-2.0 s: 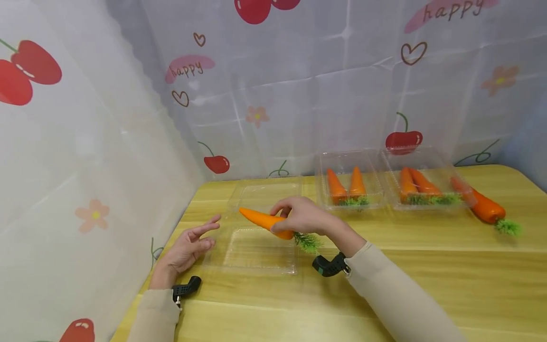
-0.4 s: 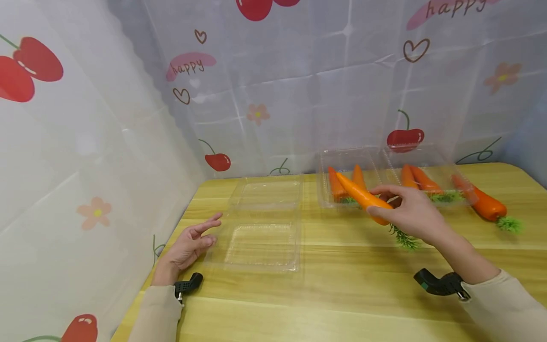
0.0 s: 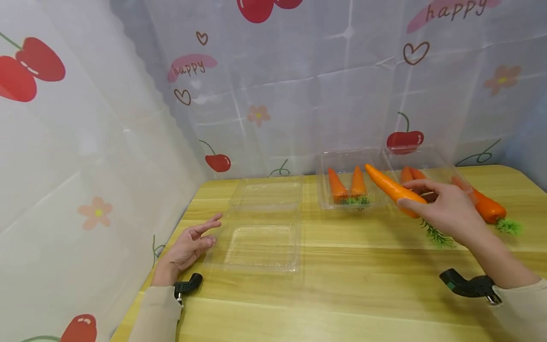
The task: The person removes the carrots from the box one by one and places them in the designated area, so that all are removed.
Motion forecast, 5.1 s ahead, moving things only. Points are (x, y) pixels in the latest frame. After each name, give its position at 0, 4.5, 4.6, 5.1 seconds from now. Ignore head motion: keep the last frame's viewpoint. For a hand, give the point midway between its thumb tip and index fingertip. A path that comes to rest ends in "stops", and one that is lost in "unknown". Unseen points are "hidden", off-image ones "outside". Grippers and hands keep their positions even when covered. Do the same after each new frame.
orange toy carrot: (399, 194) hidden (494, 197) (501, 201)

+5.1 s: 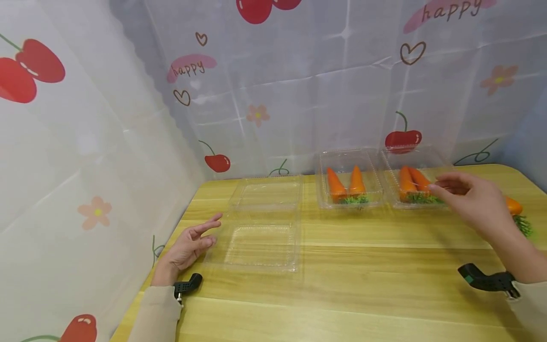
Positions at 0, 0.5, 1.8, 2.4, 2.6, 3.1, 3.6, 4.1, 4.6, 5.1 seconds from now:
clear plastic clamshell box: (261, 226) (261, 226) (261, 226) (252, 225) (249, 225) (237, 222) (223, 220) (214, 219) (208, 219) (207, 219)
left hand: (219, 233) (219, 233) (217, 233) (211, 232) (207, 232) (196, 230) (183, 229) (174, 226) (167, 221) (157, 217)
right hand: (434, 185) (383, 203) (300, 233) (288, 232) (283, 232) (270, 228) (255, 225) (242, 224) (232, 225) (232, 226)

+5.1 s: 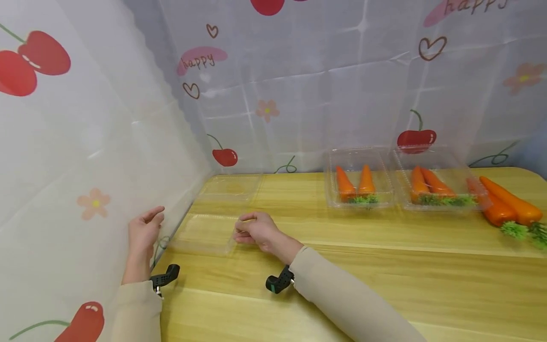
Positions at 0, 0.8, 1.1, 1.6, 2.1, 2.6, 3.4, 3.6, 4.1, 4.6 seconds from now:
left hand: (165, 210) (183, 194) (211, 192) (252, 196) (281, 207) (307, 221) (326, 207) (330, 200) (332, 198) (336, 210)
right hand: (239, 222) (262, 219) (275, 224) (292, 232) (311, 234) (338, 231) (357, 214) (363, 209) (364, 208) (359, 214)

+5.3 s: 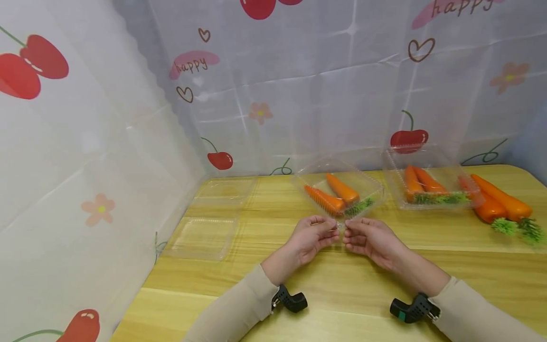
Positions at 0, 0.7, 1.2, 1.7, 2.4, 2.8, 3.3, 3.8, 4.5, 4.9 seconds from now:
clear plastic clamshell box: (338, 189) (337, 202) (335, 207) (333, 211) (335, 215) stops
orange toy carrot: (343, 189) (341, 197) (337, 202) (334, 207) (331, 211) (330, 213) stops
dark orange toy carrot: (326, 200) (326, 211) (324, 218) (324, 225) (327, 230) stops
left hand: (337, 223) (321, 219) (304, 218) (289, 219) (289, 227) (289, 232) stops
right hand: (348, 224) (355, 237) (364, 244) (374, 247) (384, 245) (388, 238) (387, 246) stops

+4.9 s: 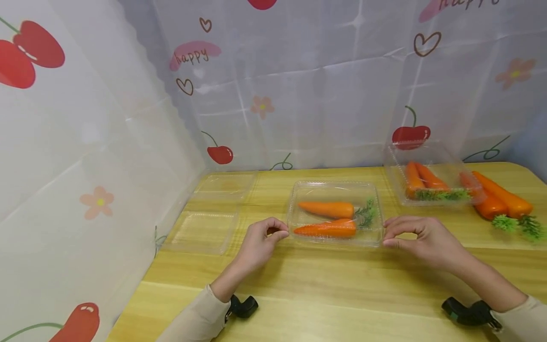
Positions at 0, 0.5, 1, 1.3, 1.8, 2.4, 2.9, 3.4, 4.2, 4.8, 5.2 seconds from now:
clear plastic clamshell box: (335, 213) (336, 210) (338, 210) (338, 207) (338, 200) (339, 195) (337, 192) (336, 191) (332, 200) (330, 205) (330, 209)
orange toy carrot: (329, 209) (329, 209) (329, 209) (329, 209) (329, 209) (329, 209) (329, 209) (327, 213) (326, 221) stops
dark orange toy carrot: (328, 229) (328, 229) (328, 229) (328, 229) (328, 229) (328, 229) (328, 229) (328, 233) (327, 242) stops
left hand: (291, 232) (289, 224) (290, 197) (290, 182) (293, 167) (292, 164) (293, 167) (294, 170) (293, 175) (292, 180) (292, 183)
right hand: (386, 242) (390, 233) (395, 203) (394, 190) (392, 174) (387, 161) (384, 159) (377, 165) (372, 170) (370, 176) (369, 179)

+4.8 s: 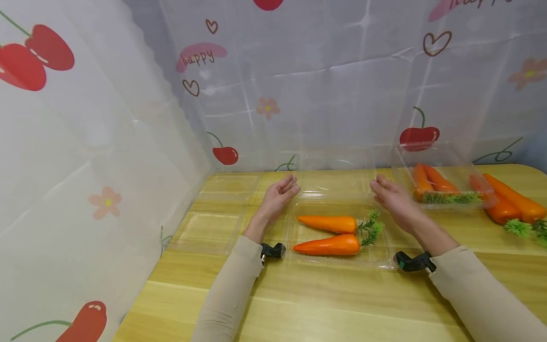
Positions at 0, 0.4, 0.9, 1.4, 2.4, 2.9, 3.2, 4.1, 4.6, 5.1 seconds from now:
left hand: (298, 181) (298, 184) (298, 187) (293, 185) (294, 203) (294, 221) stops
right hand: (376, 178) (375, 181) (376, 184) (377, 175) (345, 185) (333, 198) (331, 202) (327, 221) stops

